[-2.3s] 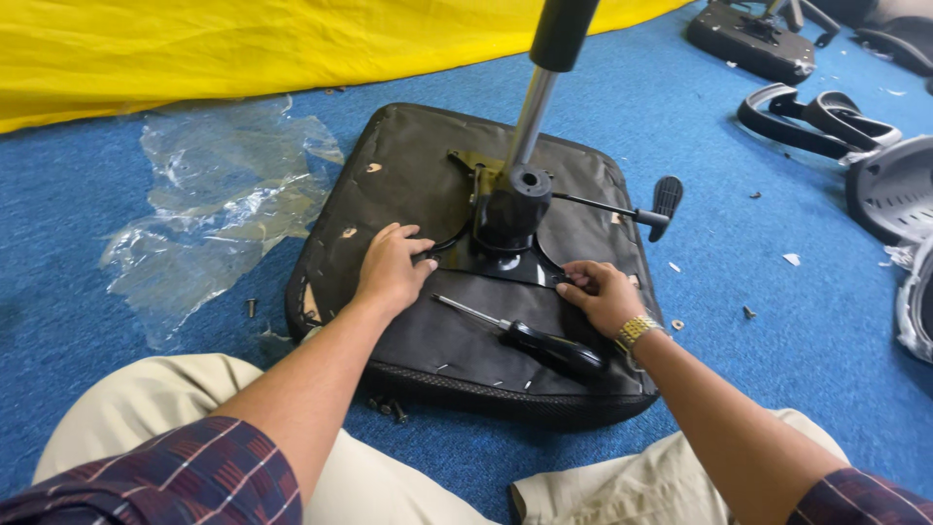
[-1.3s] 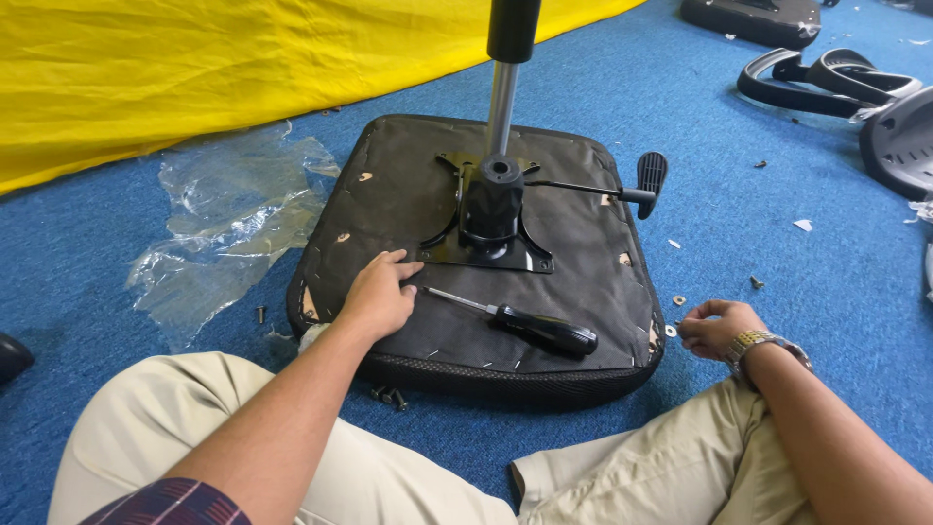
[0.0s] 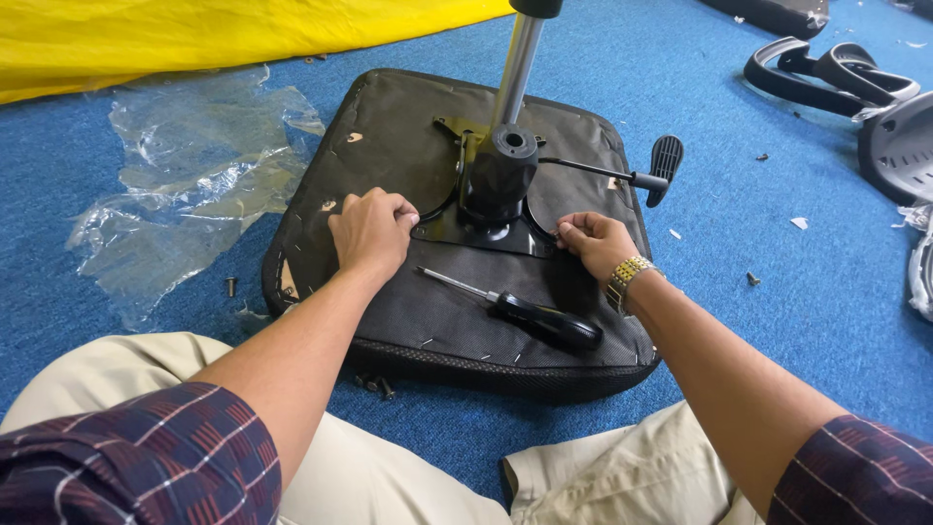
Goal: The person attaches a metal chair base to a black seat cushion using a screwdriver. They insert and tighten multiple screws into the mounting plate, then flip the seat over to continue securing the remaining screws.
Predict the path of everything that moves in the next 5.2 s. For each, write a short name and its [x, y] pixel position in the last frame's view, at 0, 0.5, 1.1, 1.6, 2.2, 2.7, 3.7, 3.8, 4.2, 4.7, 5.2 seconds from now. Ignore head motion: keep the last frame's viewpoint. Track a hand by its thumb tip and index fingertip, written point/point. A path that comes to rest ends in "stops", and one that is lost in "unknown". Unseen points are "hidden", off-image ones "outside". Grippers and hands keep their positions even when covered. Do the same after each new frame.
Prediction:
small metal washer: [672, 321] [672, 321] [672, 321] [672, 321] [674, 309] [549, 253] [547, 255] [551, 254] [569, 234] [555, 243] [550, 241]
short metal screw: hidden hidden hidden hidden hidden [543, 249] [544, 250] [548, 251] [567, 233] [555, 240] [549, 238]
left hand: [414, 217]/[414, 222] [411, 216]/[413, 220] [417, 222]/[414, 212] [416, 227]/[403, 212] [437, 198]/[430, 184] [539, 250]/[546, 257] [540, 255]/[544, 244] [541, 257]/[550, 244] [513, 261]/[525, 219] [512, 251]/[521, 239] [518, 254]/[521, 240]
right hand: [562, 226]/[558, 227] [562, 229]/[558, 227] [547, 247]/[551, 236] [646, 219]/[640, 223] [669, 303]/[676, 307] [566, 244]/[553, 252] [557, 258]/[550, 254] [558, 258]/[556, 251] [579, 232]/[577, 234] [561, 238]/[560, 240] [561, 238]/[569, 236]

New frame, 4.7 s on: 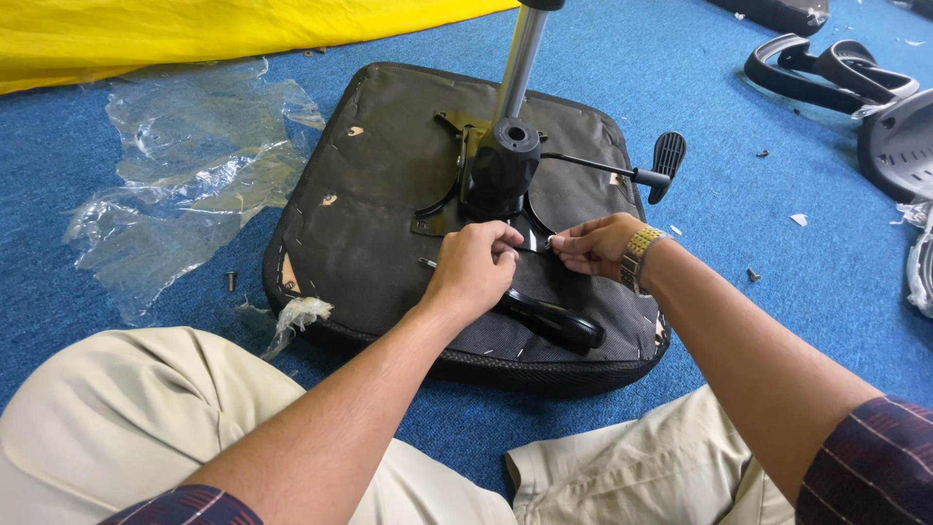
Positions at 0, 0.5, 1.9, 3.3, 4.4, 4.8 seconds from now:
black-handled screwdriver: [528, 311] [528, 311] [621, 143] [620, 141] [663, 147] [629, 129]
left hand: [509, 251]/[518, 239] [514, 254]/[518, 240] [555, 245]/[549, 237] [547, 243]/[545, 233] [535, 246]/[541, 232] [538, 247]/[536, 234]
right hand: [558, 238]/[557, 240] [557, 238]/[565, 236] [612, 113]/[622, 107] [588, 134]/[599, 90] [613, 115]/[641, 104] [592, 118]/[596, 88]

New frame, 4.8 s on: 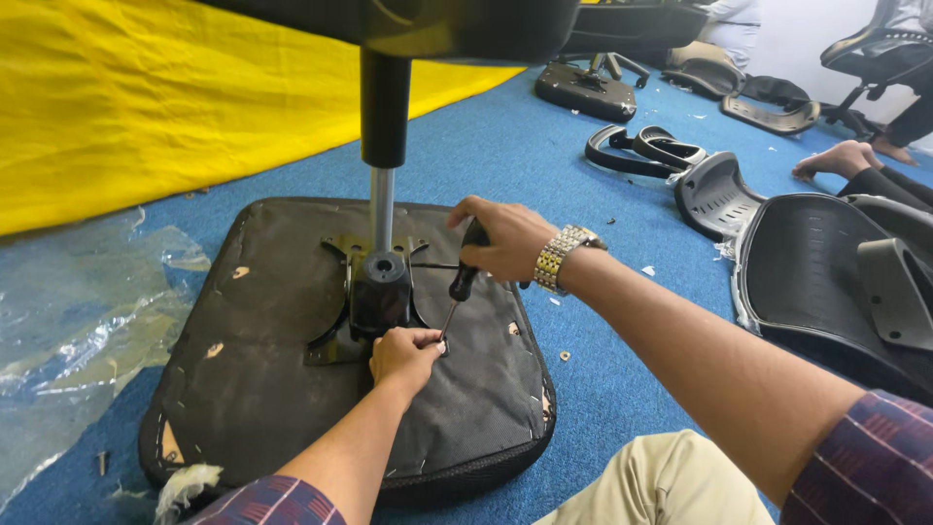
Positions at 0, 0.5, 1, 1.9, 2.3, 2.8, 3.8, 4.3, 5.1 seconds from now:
right hand: [450, 249]/[452, 221] [440, 252]/[457, 230] [460, 248]/[478, 237] [429, 257]/[439, 225] [444, 260]/[469, 236] [446, 263]/[473, 240] [452, 255]/[471, 238] [451, 270]/[469, 246] [439, 262]/[461, 248]

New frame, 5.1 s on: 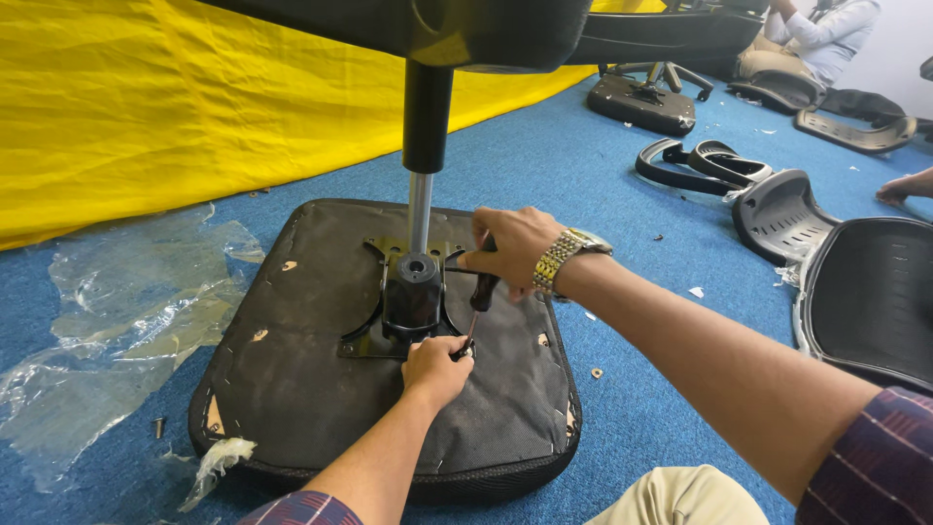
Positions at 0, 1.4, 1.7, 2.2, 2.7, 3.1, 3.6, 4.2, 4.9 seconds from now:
left hand: [470, 359]/[470, 342] [450, 377]/[449, 320] [458, 373]/[455, 322] [466, 372]/[467, 337] [469, 372]/[468, 337] [470, 374]/[466, 337] [470, 374]/[467, 337] [468, 361]/[469, 328] [509, 293]/[492, 278]
right hand: [466, 265]/[488, 252] [472, 266]/[494, 245] [472, 265]/[501, 246] [473, 249]/[490, 236] [465, 254]/[482, 222] [474, 256]/[500, 239] [463, 272]/[466, 236] [474, 270]/[487, 243] [484, 259]/[495, 242]

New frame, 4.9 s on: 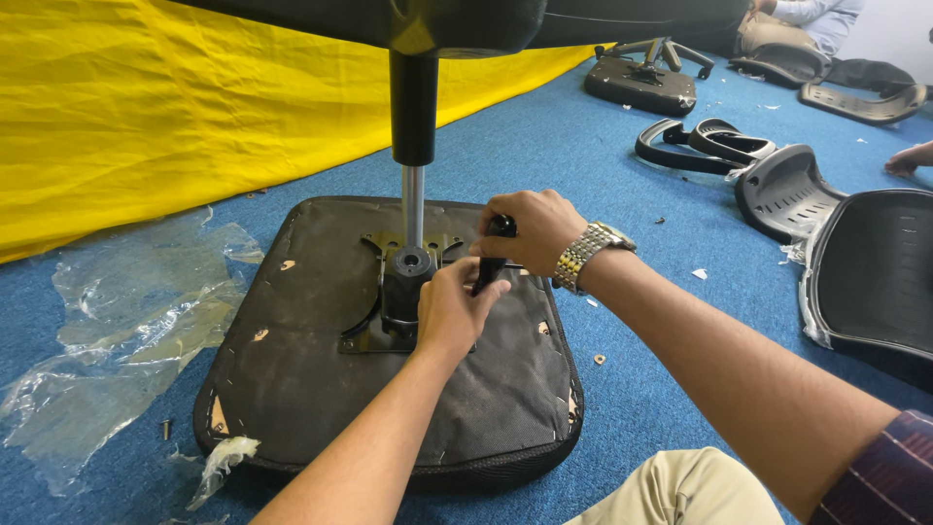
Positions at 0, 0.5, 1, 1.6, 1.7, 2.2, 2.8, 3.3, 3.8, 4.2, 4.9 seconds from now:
left hand: [504, 284]/[488, 269] [504, 280]/[485, 266] [500, 265]/[480, 239] [515, 262]/[488, 235] [513, 260]/[481, 240] [515, 256]/[486, 237] [501, 253]/[484, 233] [505, 258]/[476, 235] [506, 259]/[493, 239] [512, 259]/[497, 240] [515, 267]/[491, 245]
right hand: [477, 250]/[488, 233] [475, 256]/[482, 226] [486, 245]/[483, 212] [493, 240]/[506, 223] [487, 242]/[508, 222] [487, 239]/[482, 213] [490, 237]/[479, 208] [486, 243]/[479, 211] [478, 246]/[498, 222] [493, 245]/[482, 220] [489, 243]/[486, 226]

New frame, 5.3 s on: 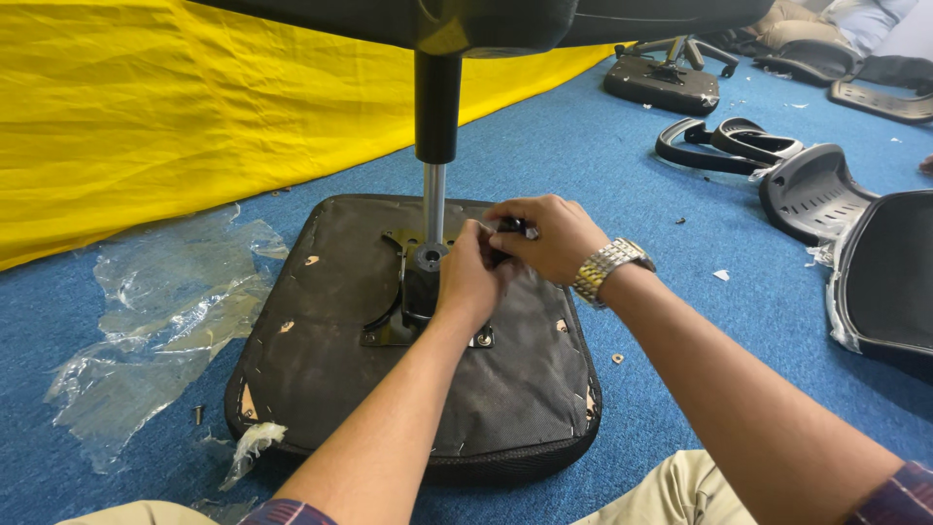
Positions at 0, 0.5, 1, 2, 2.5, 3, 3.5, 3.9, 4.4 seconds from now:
black-handled screwdriver: [497, 258] [502, 261] [500, 260] [493, 254] [497, 253] [498, 251] [500, 251] [513, 257] [504, 280]
left hand: [526, 259]/[496, 242] [526, 263]/[494, 242] [529, 264]/[502, 245] [522, 254]/[504, 239] [520, 251]/[510, 244] [515, 253]/[490, 251] [516, 255]/[497, 251] [527, 256]/[517, 245] [411, 353]/[389, 324]
right hand: [493, 241]/[496, 220] [497, 243]/[509, 221] [498, 247]/[509, 224] [488, 240]/[502, 221] [486, 236]/[508, 216] [496, 239]/[487, 203] [494, 240]/[503, 212] [503, 242]/[528, 213] [475, 236]/[478, 242]

